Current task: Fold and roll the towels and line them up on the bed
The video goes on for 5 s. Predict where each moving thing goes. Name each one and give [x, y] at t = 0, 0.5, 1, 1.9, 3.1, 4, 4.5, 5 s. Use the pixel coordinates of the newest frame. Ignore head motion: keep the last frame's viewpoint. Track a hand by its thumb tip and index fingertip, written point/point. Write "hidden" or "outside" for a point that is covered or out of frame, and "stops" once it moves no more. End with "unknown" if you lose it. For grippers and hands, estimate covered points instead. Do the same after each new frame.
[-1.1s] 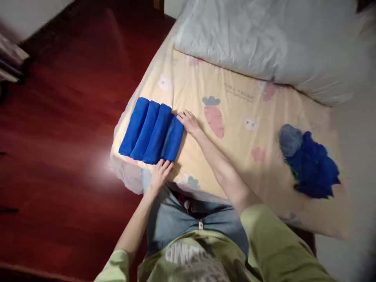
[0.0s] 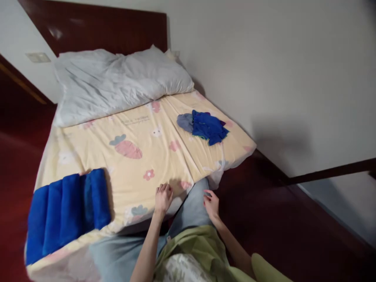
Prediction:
long blue towel: [210, 128] [210, 128] [210, 127] [198, 179] [197, 185] [187, 207] [174, 205] [168, 173]
left hand: [171, 189]/[171, 191] [172, 180]/[172, 181] [173, 182]/[173, 184] [175, 186]/[175, 189] [194, 210]/[195, 208] [110, 223]/[113, 216] [78, 223]/[87, 213] [56, 204]/[57, 196]
right hand: [203, 194]/[204, 192] [212, 161]/[213, 158] [211, 134]/[214, 131] [206, 178]/[207, 177] [197, 208]/[197, 206] [249, 183]/[248, 184] [247, 172]/[245, 172] [265, 147]/[261, 144]

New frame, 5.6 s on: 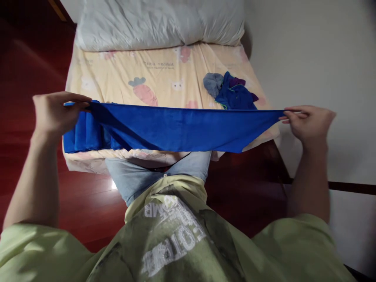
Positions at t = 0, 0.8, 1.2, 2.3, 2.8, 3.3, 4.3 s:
long blue towel: [182, 128] [184, 114] [183, 137] [175, 138] [180, 135] [186, 122] [181, 124]
left hand: [90, 102]/[87, 98] [119, 141]/[125, 139] [130, 161]/[136, 161] [138, 127]/[140, 126] [132, 118]/[134, 117] [127, 104]/[130, 102] [146, 114]/[140, 106]
right hand: [283, 115]/[282, 111] [244, 128]/[239, 128] [231, 149]/[228, 149] unknown

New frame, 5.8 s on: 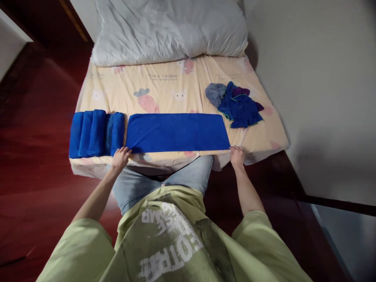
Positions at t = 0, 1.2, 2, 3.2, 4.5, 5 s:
left hand: [127, 154]/[132, 154] [143, 126]/[135, 121] [176, 126]/[175, 118] [172, 138]/[170, 128] [152, 159]/[146, 156] [184, 153]/[183, 157]
right hand: [233, 151]/[227, 148] [209, 124]/[214, 120] [177, 126]/[178, 117] [183, 135]/[185, 126] [221, 133]/[219, 127] [177, 119]/[179, 116]

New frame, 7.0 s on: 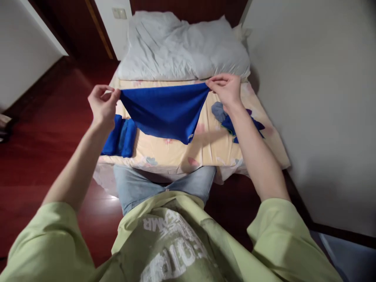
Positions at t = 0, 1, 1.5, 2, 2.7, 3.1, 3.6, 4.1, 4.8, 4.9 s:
long blue towel: [166, 111] [159, 100] [162, 101] [170, 145] [173, 98] [170, 142] [170, 143] [171, 145] [172, 147] [172, 148]
left hand: [120, 91]/[113, 91] [100, 45]/[95, 46] [106, 67]/[101, 65] [128, 119]/[126, 118] [132, 92]/[132, 92] [150, 161]/[149, 160] [149, 162]/[148, 164] [148, 167]/[148, 168] [154, 125]/[156, 124] [155, 125]/[156, 123]
right hand: [204, 80]/[208, 83] [206, 63]/[212, 50] [216, 77]/[220, 74] [224, 127]/[227, 121] [210, 100]/[214, 99] [190, 159]/[193, 161] [193, 160]/[194, 162] [194, 163]/[194, 166] [188, 127]/[187, 126] [187, 127]/[186, 126]

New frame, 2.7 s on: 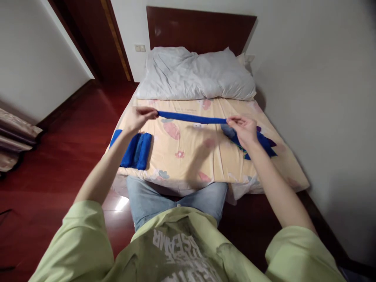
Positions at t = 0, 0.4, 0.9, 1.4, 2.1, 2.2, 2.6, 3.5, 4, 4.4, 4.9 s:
long blue towel: [192, 119] [183, 156] [183, 157] [183, 159] [183, 161] [183, 161] [183, 161] [182, 155] [182, 152] stops
left hand: [157, 114]/[156, 114] [164, 174]/[162, 172] [162, 175]/[161, 176] [161, 179]/[161, 180] [167, 139]/[169, 138] [168, 139]/[169, 137] [166, 137]/[166, 138] [167, 132]/[167, 131] [181, 141]/[181, 134] [179, 142]/[177, 136] [177, 147]/[175, 139]
right hand: [225, 121]/[228, 120] [202, 174]/[205, 175] [205, 175]/[205, 177] [205, 178]/[206, 180] [198, 141]/[198, 141] [198, 141]/[197, 141] [196, 138]/[197, 140] [199, 136]/[198, 136] [185, 141]/[186, 135] [187, 142]/[190, 137] [189, 148]/[193, 141]

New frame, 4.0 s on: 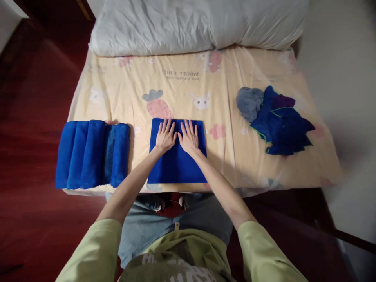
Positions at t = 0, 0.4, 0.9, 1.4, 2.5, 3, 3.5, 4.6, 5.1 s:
left hand: [175, 134]/[174, 122] [171, 136]/[167, 125] [170, 145]/[165, 132] [165, 172]/[166, 158] [151, 183]/[157, 177] [152, 175]/[152, 173] [148, 172]/[150, 172] [149, 171]/[148, 170] [149, 175]/[154, 173]
right hand: [180, 133]/[182, 122] [185, 135]/[189, 125] [187, 145]/[193, 133] [195, 171]/[197, 156] [208, 183]/[203, 179] [209, 178]/[206, 174] [210, 171]/[206, 171] [207, 168]/[207, 169] [207, 175]/[201, 172]

